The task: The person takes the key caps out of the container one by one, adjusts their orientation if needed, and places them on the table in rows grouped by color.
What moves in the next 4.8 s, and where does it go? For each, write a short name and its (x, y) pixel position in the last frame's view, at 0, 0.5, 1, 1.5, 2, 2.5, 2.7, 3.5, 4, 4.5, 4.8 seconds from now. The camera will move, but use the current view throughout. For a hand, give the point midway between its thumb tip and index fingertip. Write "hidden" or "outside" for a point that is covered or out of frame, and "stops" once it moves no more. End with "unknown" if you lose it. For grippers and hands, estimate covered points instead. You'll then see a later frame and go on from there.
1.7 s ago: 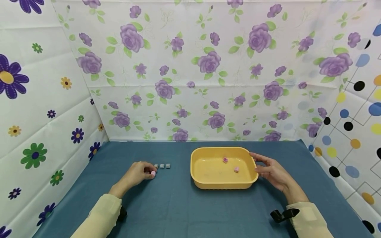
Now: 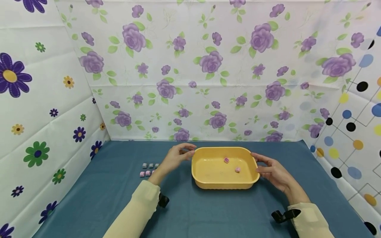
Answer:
left hand: (193, 149) (205, 150) (214, 150) (220, 150) (230, 153) (235, 155) (237, 157) (237, 167) (238, 167) (237, 164) (236, 163)

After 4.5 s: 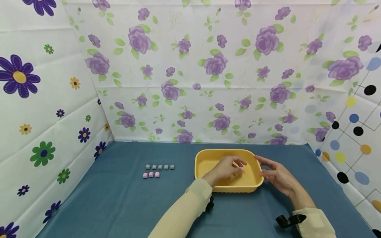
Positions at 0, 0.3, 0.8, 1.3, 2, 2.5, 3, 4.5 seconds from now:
pink key cap: (240, 168) (240, 167) (240, 165) (242, 161) (227, 154) (217, 152) (207, 150) (174, 160)
left hand: (240, 166) (240, 165) (240, 163) (241, 158) (226, 152) (216, 150) (207, 147) (175, 157)

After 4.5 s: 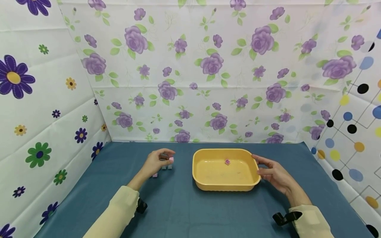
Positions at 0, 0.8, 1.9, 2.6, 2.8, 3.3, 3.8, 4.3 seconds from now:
pink key cap: (171, 159) (163, 168) (162, 172) stops
left hand: (172, 156) (165, 165) (164, 171) (166, 168) (171, 162) (190, 152) (206, 149) (213, 150)

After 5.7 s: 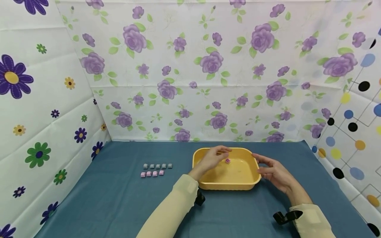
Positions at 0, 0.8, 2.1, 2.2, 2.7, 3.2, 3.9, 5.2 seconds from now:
pink key cap: (227, 161) (228, 161) (227, 169) (228, 169) (229, 165) (228, 165) (229, 164) (229, 155)
left hand: (227, 151) (225, 158) (229, 169) (228, 168) (229, 164) (229, 164) (228, 162) (228, 154)

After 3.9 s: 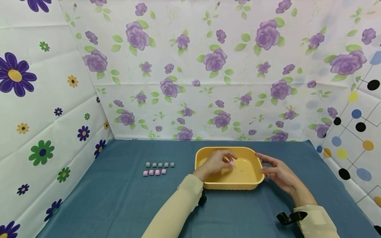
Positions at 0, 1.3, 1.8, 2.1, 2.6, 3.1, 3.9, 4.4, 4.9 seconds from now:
pink key cap: (232, 163) (232, 154) (225, 153) (217, 151) (205, 156) (199, 156) (179, 155) (176, 158) (172, 162)
left hand: (231, 162) (231, 153) (225, 150) (217, 150) (205, 153) (199, 153) (180, 153) (175, 156) (173, 159)

